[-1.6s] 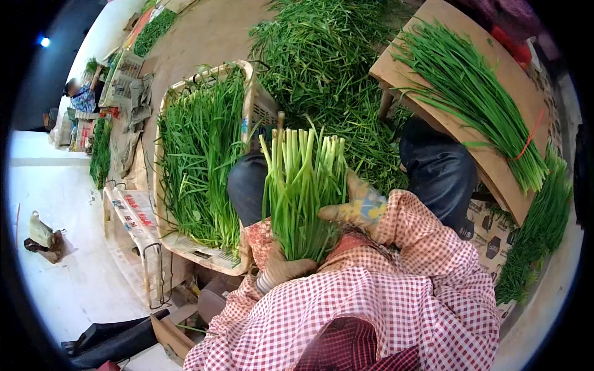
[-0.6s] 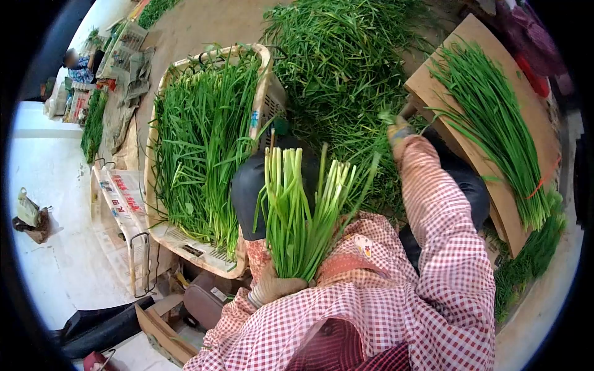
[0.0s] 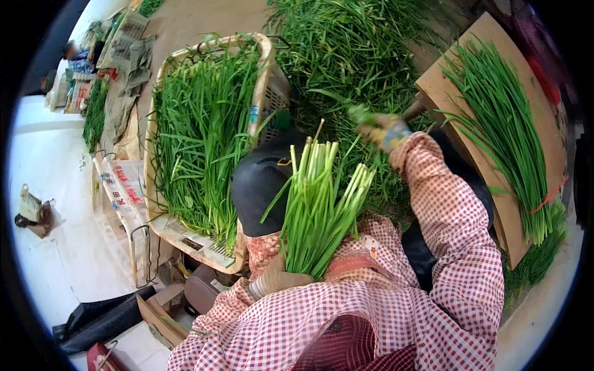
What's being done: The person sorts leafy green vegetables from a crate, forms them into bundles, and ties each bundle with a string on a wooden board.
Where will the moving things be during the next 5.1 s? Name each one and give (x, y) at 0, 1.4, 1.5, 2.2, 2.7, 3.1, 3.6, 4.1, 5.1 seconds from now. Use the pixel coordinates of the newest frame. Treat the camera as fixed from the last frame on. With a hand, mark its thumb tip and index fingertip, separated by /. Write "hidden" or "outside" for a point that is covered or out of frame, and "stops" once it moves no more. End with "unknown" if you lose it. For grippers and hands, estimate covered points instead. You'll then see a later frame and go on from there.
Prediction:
loose handful of green chives: (317, 218) (322, 217) (321, 218) (326, 224) (336, 236) (336, 225) (326, 219) (332, 241) (288, 231)
clump of leaf scraps and weeds: (360, 115) (396, 150) (434, 124) (382, 111) hidden hidden hidden hidden hidden
left hand: (313, 280)/(309, 245) (311, 271)/(301, 232) (312, 274)/(303, 235) (316, 276)/(306, 233) (307, 286)/(318, 237) (304, 276)/(318, 243) (306, 266)/(309, 238) (314, 275)/(320, 246) (277, 294)/(289, 255)
right hand: (359, 132)/(359, 122) (375, 152)/(381, 137) (430, 91)/(439, 84) (360, 99)/(369, 100) (329, 189)/(308, 177) (337, 136)/(333, 132) (353, 186)/(350, 165) (362, 211)/(358, 185) (388, 138)/(397, 118)

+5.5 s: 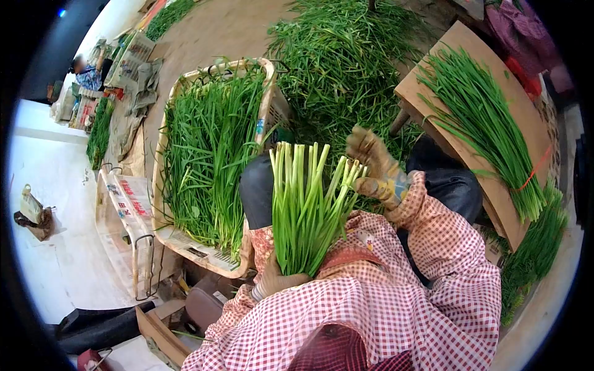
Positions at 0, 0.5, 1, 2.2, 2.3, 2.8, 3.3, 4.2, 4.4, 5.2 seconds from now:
loose handful of green chives: (306, 215) (310, 217) (313, 205) (361, 118) (331, 143) (288, 106) (268, 101) (491, 20) (472, 23) (351, 41)
left hand: (306, 277)/(292, 243) (310, 275)/(298, 243) (306, 257)/(289, 215) (373, 267)/(408, 236) (349, 197)/(414, 190) (318, 134)/(335, 109) (324, 145)/(314, 93) (474, 77)/(468, 57) (451, 63)/(450, 56) (398, 77)/(401, 46)
right hand: (357, 187)/(354, 132) (366, 130)/(368, 129) (377, 180)/(344, 128) (426, 78)/(432, 42) (388, 164)/(388, 129) (316, 272)/(298, 260) (341, 166)/(355, 132) (435, 56)/(441, 11) (419, 43)/(421, 11) (397, 152)/(406, 109)

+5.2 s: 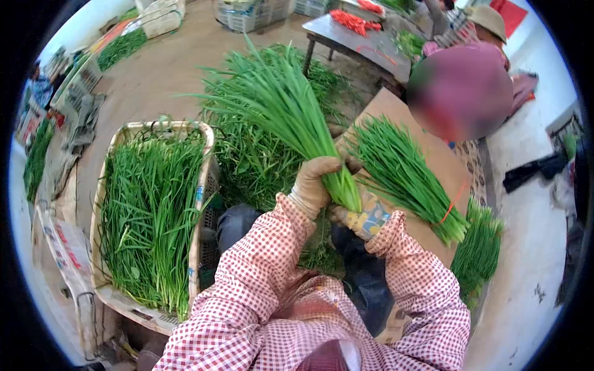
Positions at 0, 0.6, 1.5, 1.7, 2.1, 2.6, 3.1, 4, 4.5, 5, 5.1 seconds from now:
loose handful of green chives: (297, 125) (296, 189) (356, 232) (381, 263) (330, 247) (409, 164) (414, 168) (416, 182) (413, 180) (423, 181) (424, 183)
large tied bundle of green chives: (407, 174) (407, 174) (407, 174) (407, 174) (407, 174) (414, 191) (412, 195) (424, 189) (418, 185) (412, 180) (412, 184)
left hand: (336, 160)/(337, 130) (332, 205)/(338, 194) (276, 156)/(278, 146) (259, 149)/(250, 125) (374, 289)/(401, 248) (400, 168)/(424, 151) (423, 182)/(434, 166) (419, 194)/(440, 192) (419, 193)/(430, 186) (432, 196)/(444, 189) (434, 200)/(445, 193)
right hand: (331, 217)/(336, 180) (360, 250)/(364, 209) (425, 293)/(415, 260) (420, 283)/(424, 269) (393, 261)/(390, 273) (447, 211)/(451, 208) (442, 209)/(444, 208) (456, 213)/(453, 215) (449, 213)/(444, 214) (450, 207)/(448, 207) (448, 209)/(448, 209)

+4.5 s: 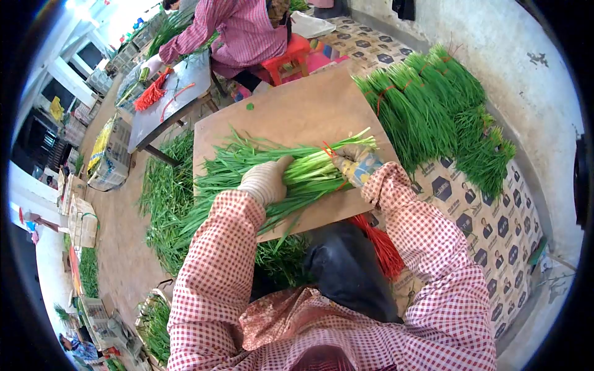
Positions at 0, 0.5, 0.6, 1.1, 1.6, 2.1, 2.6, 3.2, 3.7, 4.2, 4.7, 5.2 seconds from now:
large tied bundle of green chives: (292, 160) (282, 164) (286, 166) (295, 176) (292, 175) (291, 179) (283, 178) (287, 183) (280, 187) (283, 184) (288, 180) (283, 177)
red tie string: (329, 152) (330, 143) (324, 148) (328, 166) (338, 165) (337, 168) (332, 167) (336, 168) (326, 185) (319, 190) (327, 190) (325, 179)
left hand: (279, 187)/(287, 161) (291, 174)/(297, 150) (300, 172)/(304, 150) (305, 177)/(308, 156) (314, 182)/(318, 155) (324, 181)/(326, 155) (314, 196)/(315, 149) (334, 201)/(314, 144) (333, 197)/(315, 150) (325, 201)/(317, 143) (326, 200)/(319, 147) (307, 208)/(309, 152)
right hand: (332, 160)/(335, 160) (326, 152)/(329, 151) (325, 158)/(329, 154) (391, 138)/(402, 118) (381, 143)/(375, 135) (395, 135)/(376, 127) (337, 176)/(342, 147) (342, 148)/(349, 127) (309, 159)/(314, 152) (316, 168)/(317, 168) (332, 245)/(332, 248) (322, 229)/(320, 220)

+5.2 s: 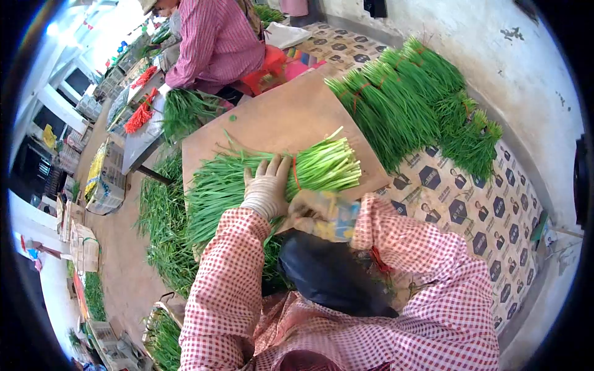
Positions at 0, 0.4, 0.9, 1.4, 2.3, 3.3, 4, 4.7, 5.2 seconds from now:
large tied bundle of green chives: (267, 183) (267, 185) (268, 184) (272, 181) (258, 187) (259, 192) (261, 188) (266, 179) (278, 171)
red tie string: (296, 176) (300, 184) (301, 187) (300, 184) (304, 184) (306, 184) (310, 176) (314, 168) (310, 184)
left hand: (289, 208)/(285, 155) (293, 205)/(285, 154) (292, 199)/(286, 154) (278, 206)/(280, 159) (289, 204)/(275, 163) (293, 205)/(274, 163) (307, 188)/(295, 148) (302, 199)/(295, 150) (342, 235)/(336, 222)
right hand: (298, 223)/(295, 214) (343, 174)/(337, 156) (345, 179)/(346, 165) (355, 179)/(355, 167) (339, 152)/(334, 144) (326, 198)/(327, 207) (303, 181)/(298, 191) (301, 116)/(300, 127) (296, 172)/(300, 176)

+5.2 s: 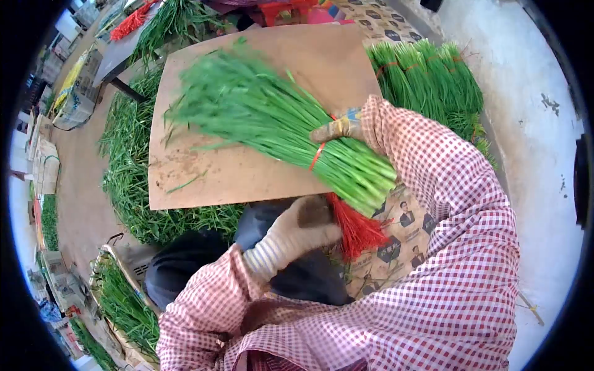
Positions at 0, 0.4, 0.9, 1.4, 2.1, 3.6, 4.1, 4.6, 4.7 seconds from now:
large tied bundle of green chives: (283, 125) (287, 169) (296, 42) (277, 38) (210, 159) (242, 135) (474, 222) (407, 268) (427, 245)
red tie string: (318, 155) (307, 228) (290, 200) (261, 154) (271, 141) (277, 173) (479, 202) (436, 231) (461, 208)
left hand: (346, 234)/(335, 210) (291, 196)/(310, 169) (314, 136)/(286, 62) (249, 39)/(249, 12) (107, 241)/(90, 227) (276, 160)/(269, 110) (506, 239)/(504, 196) (389, 192)/(411, 163) (379, 187)/(400, 159)
right hand: (308, 135)/(306, 138) (316, 223)/(312, 166) (309, 108)/(260, 67) (258, 118)/(245, 52) (304, 156)/(301, 110) (311, 232)/(314, 203) (417, 266)/(474, 206) (416, 268)/(417, 254) (437, 245)/(440, 234)

